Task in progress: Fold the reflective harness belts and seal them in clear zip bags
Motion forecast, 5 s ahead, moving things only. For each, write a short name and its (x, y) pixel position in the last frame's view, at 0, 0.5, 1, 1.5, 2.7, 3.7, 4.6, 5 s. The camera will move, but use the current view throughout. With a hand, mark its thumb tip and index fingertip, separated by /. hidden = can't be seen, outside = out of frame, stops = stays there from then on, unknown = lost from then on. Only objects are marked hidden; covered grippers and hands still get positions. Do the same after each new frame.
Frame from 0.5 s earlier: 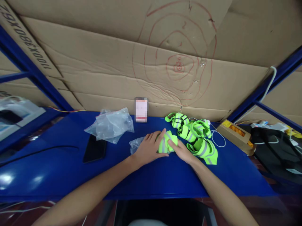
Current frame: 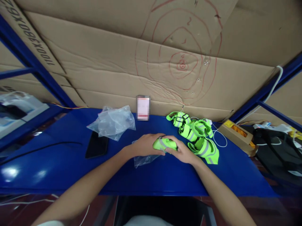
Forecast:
folded neon green reflective harness belt: (165, 145) (163, 142) (162, 147) (145, 152) (145, 164) (145, 154) (145, 160) (144, 155)
clear zip bag: (145, 158) (145, 158) (147, 157) (145, 151) (146, 164) (146, 154) (145, 160) (145, 155)
left hand: (165, 155)/(165, 134) (167, 151)/(164, 134) (168, 155)/(167, 134) (163, 157)/(171, 138) (161, 158)/(168, 144) (156, 131)/(157, 136) (158, 144)/(157, 139) (158, 140)/(154, 135)
right hand: (166, 149)/(164, 138) (169, 146)/(166, 138) (165, 151)/(170, 143) (163, 157)/(166, 164) (162, 151)/(163, 142) (163, 146)/(166, 150) (161, 149)/(162, 148) (162, 148)/(163, 149)

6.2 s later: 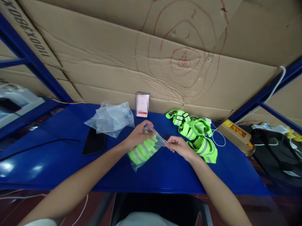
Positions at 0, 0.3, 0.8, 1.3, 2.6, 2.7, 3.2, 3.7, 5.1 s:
folded neon green reflective harness belt: (143, 150) (145, 151) (146, 153) (148, 155) (149, 160) (149, 160) (149, 160) (149, 160) (150, 164)
clear zip bag: (144, 150) (146, 151) (146, 153) (148, 155) (149, 160) (149, 160) (149, 160) (150, 160) (150, 165)
left hand: (157, 134)/(153, 128) (158, 136)/(155, 129) (159, 136)/(156, 130) (160, 138)/(157, 132) (163, 140)/(162, 137) (162, 138)/(161, 137) (162, 136)/(162, 140) (162, 136)/(162, 140) (162, 139)/(161, 142)

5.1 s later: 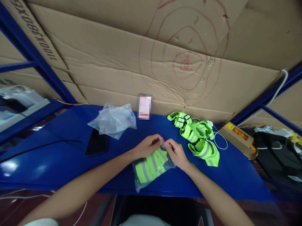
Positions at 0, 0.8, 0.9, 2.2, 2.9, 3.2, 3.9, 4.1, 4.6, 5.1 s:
folded neon green reflective harness belt: (151, 166) (152, 160) (152, 160) hidden (216, 130) stops
clear zip bag: (152, 167) (152, 160) (152, 160) hidden (218, 132) stops
neon green reflective harness belt with black buckle: (183, 123) (183, 123) (183, 123) (183, 123) (183, 123) (174, 122) (171, 147) (169, 158) (171, 173) (167, 173)
left hand: (164, 141)/(163, 144) (162, 136)/(162, 141) (160, 132)/(162, 138) (113, 117)/(111, 110) (121, 115)/(124, 110) (151, 133)/(154, 130) (158, 140)/(161, 137) (152, 132)/(155, 130) (155, 130)/(155, 133) (161, 144)/(163, 135)

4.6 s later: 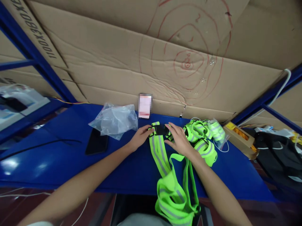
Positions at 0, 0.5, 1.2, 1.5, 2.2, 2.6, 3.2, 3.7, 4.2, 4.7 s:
neon green reflective harness belt with black buckle: (171, 173) (167, 172) (164, 175) (165, 175) (170, 186) (164, 140) (168, 157) (167, 157) (167, 159) (165, 160)
left hand: (155, 130)/(155, 132) (160, 144)/(163, 135) (159, 146)/(159, 141) (158, 142)/(162, 133) (71, 102)/(83, 98) (27, 100)/(32, 96) (114, 110)/(114, 106) (151, 136)/(166, 128) (152, 137)/(167, 128) (156, 139)/(168, 127)
right hand: (166, 138)/(165, 124) (165, 142)/(164, 132) (167, 142)/(162, 136) (173, 139)/(167, 131) (276, 131)/(253, 126) (295, 143)/(278, 140) (232, 136)/(228, 132) (178, 139)/(168, 128) (180, 140)/(170, 128) (174, 142)/(166, 130)

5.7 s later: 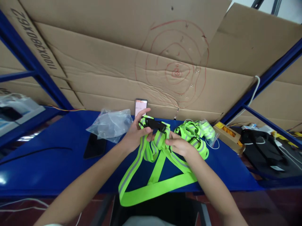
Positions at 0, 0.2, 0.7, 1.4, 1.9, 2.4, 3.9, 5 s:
neon green reflective harness belt with black buckle: (159, 154) (157, 158) (159, 157) (157, 156) (156, 155) (153, 159) (150, 159) (157, 157)
left hand: (151, 131)/(150, 111) (150, 136)/(158, 123) (154, 141)/(159, 139) (163, 143)/(162, 134) (164, 144)/(167, 139) (156, 141)/(172, 145) (162, 140)/(166, 146) (160, 143)/(167, 143)
right hand: (165, 144)/(157, 134) (166, 133)/(163, 134) (168, 135)/(165, 136) (162, 139)/(158, 130) (160, 134)/(160, 126) (174, 134)/(165, 130) (165, 145)/(156, 134) (168, 145)/(156, 136)

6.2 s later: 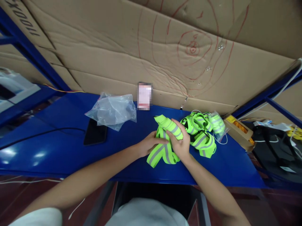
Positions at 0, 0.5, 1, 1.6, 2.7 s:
neon green reflective harness belt with black buckle: (165, 139) (163, 141) (162, 142) (159, 134) (162, 130)
left hand: (169, 143)/(170, 136) (167, 143)/(173, 140) (164, 140)/(174, 140) (164, 137)/(167, 133) (165, 134)/(167, 125)
right hand: (168, 132)/(170, 121) (167, 132)/(168, 120) (173, 138)/(166, 129) (178, 137)/(160, 128) (169, 134)/(167, 121)

